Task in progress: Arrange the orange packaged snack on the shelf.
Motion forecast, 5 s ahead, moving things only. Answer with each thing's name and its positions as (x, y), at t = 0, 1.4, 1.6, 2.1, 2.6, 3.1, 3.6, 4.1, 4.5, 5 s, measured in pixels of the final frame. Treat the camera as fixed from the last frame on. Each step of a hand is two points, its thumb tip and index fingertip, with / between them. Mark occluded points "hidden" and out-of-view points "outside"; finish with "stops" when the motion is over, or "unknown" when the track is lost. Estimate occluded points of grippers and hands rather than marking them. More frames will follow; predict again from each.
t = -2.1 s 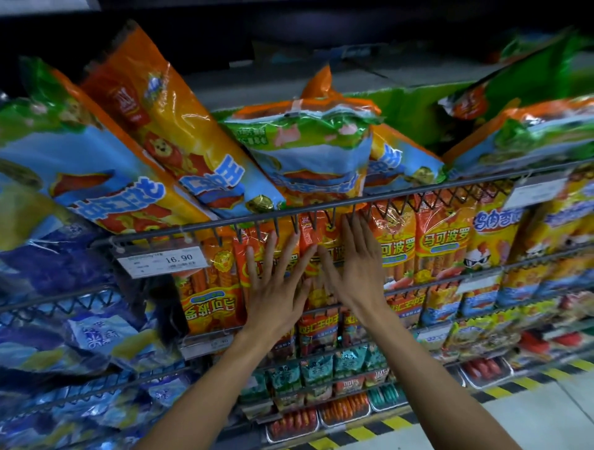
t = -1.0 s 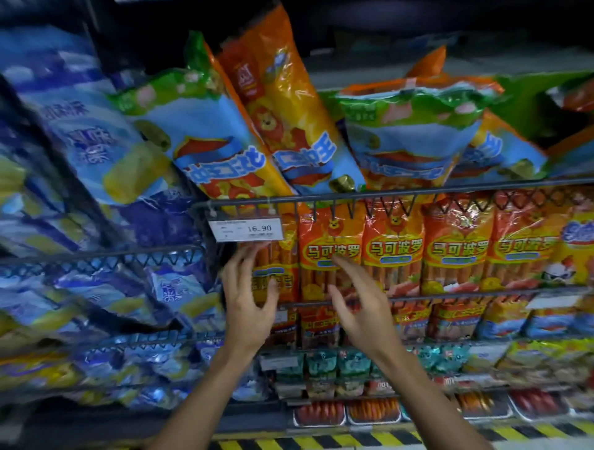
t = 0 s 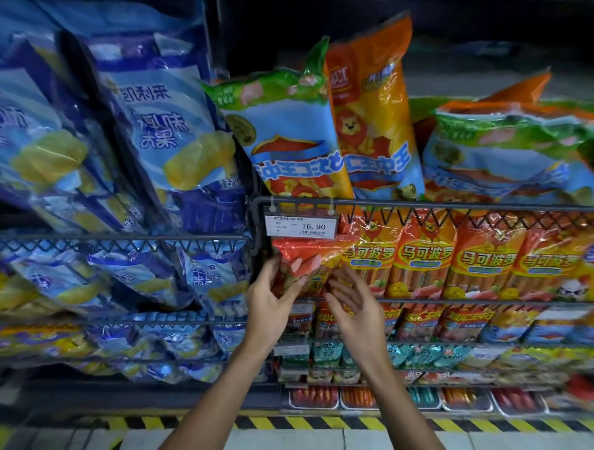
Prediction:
orange sausage pack: (309, 262) (320, 355) (324, 344) (319, 316) (329, 267) (309, 264) (306, 258) (303, 257) stops
left hand: (304, 278)/(291, 255) (311, 375)/(304, 336) (308, 364)/(301, 331) (312, 329)/(297, 295) (299, 287)/(288, 256) (295, 283)/(278, 253) (296, 273)/(283, 252) (292, 258)/(271, 244) (288, 258)/(269, 240) (325, 278)/(317, 243)
right hand: (328, 294)/(343, 263) (318, 366)/(333, 318) (331, 353)/(357, 287) (340, 327)/(336, 308) (333, 284)/(341, 275) (317, 279)/(329, 258) (322, 259)/(337, 239) (317, 262)/(325, 266) (318, 262)/(323, 268) (341, 265)/(365, 236)

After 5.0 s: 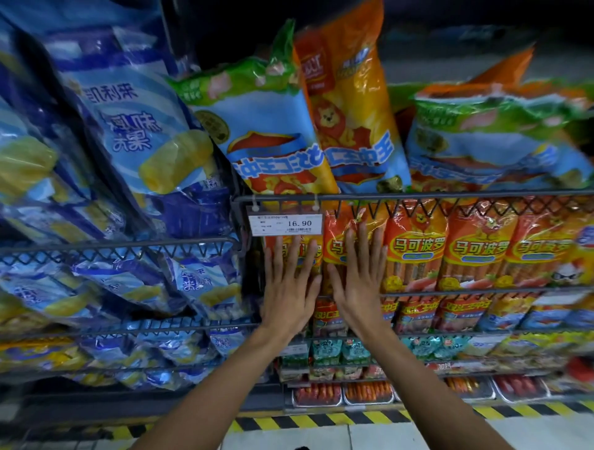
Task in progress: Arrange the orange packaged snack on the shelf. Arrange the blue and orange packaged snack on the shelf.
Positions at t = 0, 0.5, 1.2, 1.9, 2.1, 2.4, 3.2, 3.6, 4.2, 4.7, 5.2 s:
blue and orange snack pack: (265, 135) (265, 135) (265, 135) (265, 135) (269, 136) (270, 140) (299, 136) (272, 84) (305, 91) (319, 135) (323, 140)
left hand: (317, 275)/(307, 240) (313, 278)/(310, 245) (276, 288)/(286, 263) (237, 171)/(209, 127) (243, 167)/(216, 124) (241, 154)/(213, 114) (280, 134)/(256, 84) (200, 54)/(153, 22) (244, 110)/(227, 96) (239, 149)/(214, 98) (290, 149)/(281, 115)
right hand: (333, 262)/(355, 231) (329, 276)/(340, 241) (362, 285)/(358, 251) (328, 195)/(335, 128) (318, 187)/(326, 117) (295, 169)/(330, 90) (320, 182)/(363, 96) (348, 175)/(373, 107) (356, 110)/(350, 99) (378, 116)/(364, 106) (375, 108)/(366, 95)

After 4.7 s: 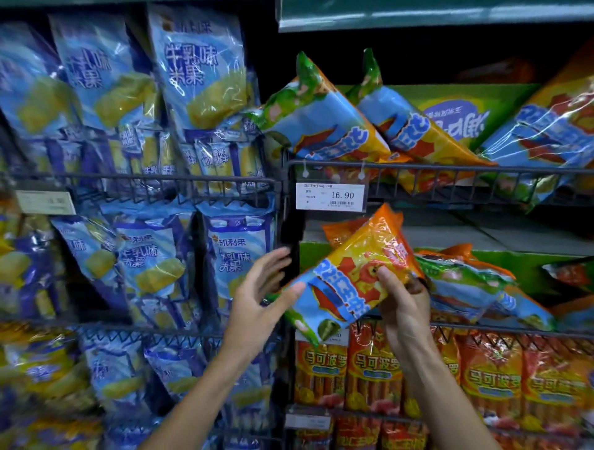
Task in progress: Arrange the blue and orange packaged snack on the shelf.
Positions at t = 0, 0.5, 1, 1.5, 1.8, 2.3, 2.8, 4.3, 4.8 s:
blue and orange snack pack: (348, 276) (350, 279) (319, 245) (326, 271) (323, 272) (322, 270) (318, 263) (319, 258) (319, 256)
blue and orange snack pack: (342, 232) (342, 232) (342, 232) (342, 232) (342, 232) (342, 232) (375, 262) (397, 258) (388, 264)
left hand: (303, 284)/(292, 255) (331, 285)/(326, 264) (312, 262)/(299, 241) (307, 276)/(307, 266) (307, 277)/(307, 265) (301, 280)/(291, 255) (335, 304)/(339, 269) (351, 299)/(351, 259) (355, 292)/(361, 253)
right hand: (379, 278)/(375, 263) (377, 274)/(376, 256) (347, 287)/(356, 252) (353, 304)/(361, 274) (354, 292)/(360, 286) (349, 289)/(349, 298) (377, 289)/(401, 257) (415, 252)/(417, 249) (399, 268)/(408, 253)

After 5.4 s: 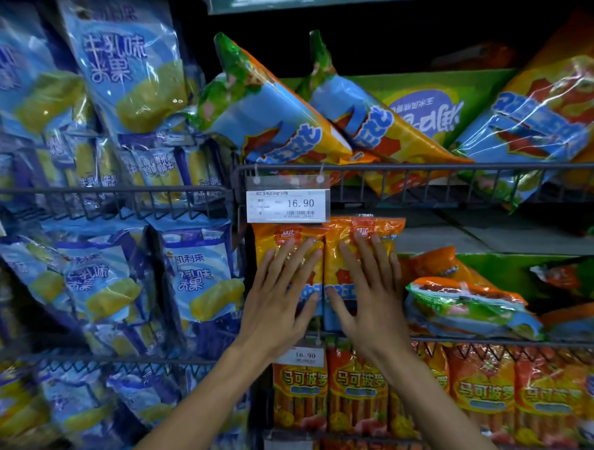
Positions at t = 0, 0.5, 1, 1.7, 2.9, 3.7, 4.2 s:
blue and orange snack pack: (464, 308) (464, 308) (464, 308) (464, 308) (480, 311) (463, 281) (494, 296)
left hand: (317, 290)/(314, 247) (323, 266)/(315, 226) (321, 269)/(313, 229) (308, 305)/(305, 262) (448, 329)/(423, 293) (422, 281)/(394, 274) (415, 310)/(404, 293)
right hand: (331, 286)/(346, 240) (328, 276)/(345, 233) (326, 288)/(340, 239) (326, 305)/(348, 259) (490, 348)/(504, 293) (475, 337)/(483, 295) (514, 349)/(475, 317)

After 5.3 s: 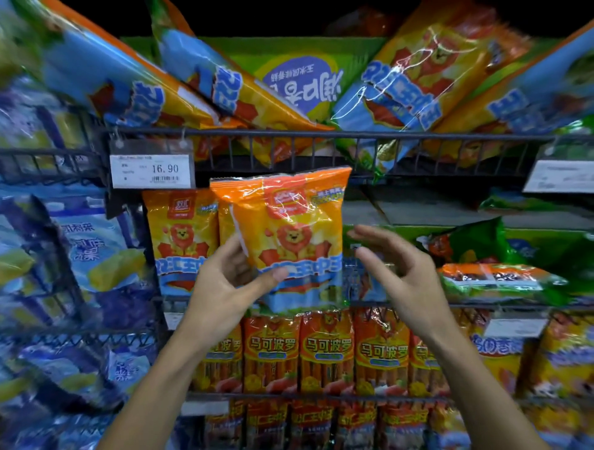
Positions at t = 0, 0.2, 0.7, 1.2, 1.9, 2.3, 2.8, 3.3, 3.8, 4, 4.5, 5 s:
blue and orange snack pack: (291, 243) (283, 237) (308, 224) (327, 254) (319, 249) stops
blue and orange snack pack: (367, 276) (351, 272) (374, 247) (378, 246) (387, 234) (388, 232) (388, 232) (388, 236) (383, 236) (395, 230) (394, 241) (393, 245)
left hand: (283, 275)/(277, 237) (278, 270)/(267, 227) (302, 249)/(286, 215) (311, 267)/(284, 219) (324, 270)/(319, 230) (327, 274)/(323, 230) (301, 258)/(300, 216) (310, 273)/(313, 232) (348, 281)/(352, 237) (345, 277)/(347, 234) (341, 278)/(347, 231) (358, 286)/(365, 255)
right hand: (360, 253)/(354, 230) (330, 287)/(329, 255) (379, 250)/(382, 236) (379, 249)/(385, 224) (404, 238)/(419, 218) (345, 273)/(358, 253) (331, 262)/(347, 284) (385, 262)/(395, 237) (388, 225)/(403, 210) (414, 215)/(428, 205) (411, 217)/(418, 215) (388, 239)/(434, 218)

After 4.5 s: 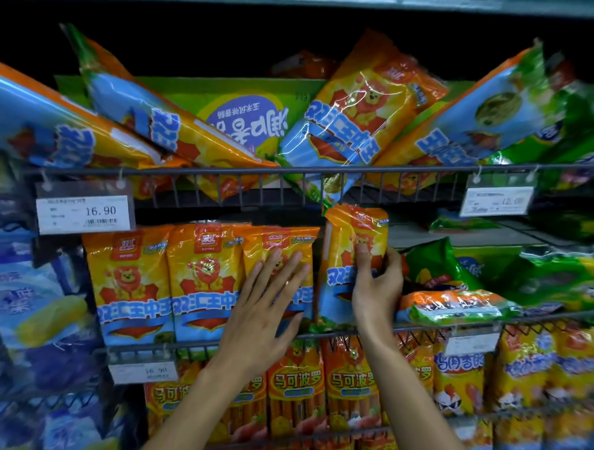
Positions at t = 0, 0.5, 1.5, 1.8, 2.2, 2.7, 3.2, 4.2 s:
blue and orange snack pack: (278, 278) (279, 281) (281, 280) (281, 280) (281, 279) (283, 276) (278, 279) (315, 280)
blue and orange snack pack: (353, 267) (350, 272) (346, 276) (345, 277) (346, 276) stops
left hand: (302, 310)/(303, 262) (319, 317)/(324, 284) unknown
right hand: (365, 244)/(372, 240) (344, 267)/(386, 243) unknown

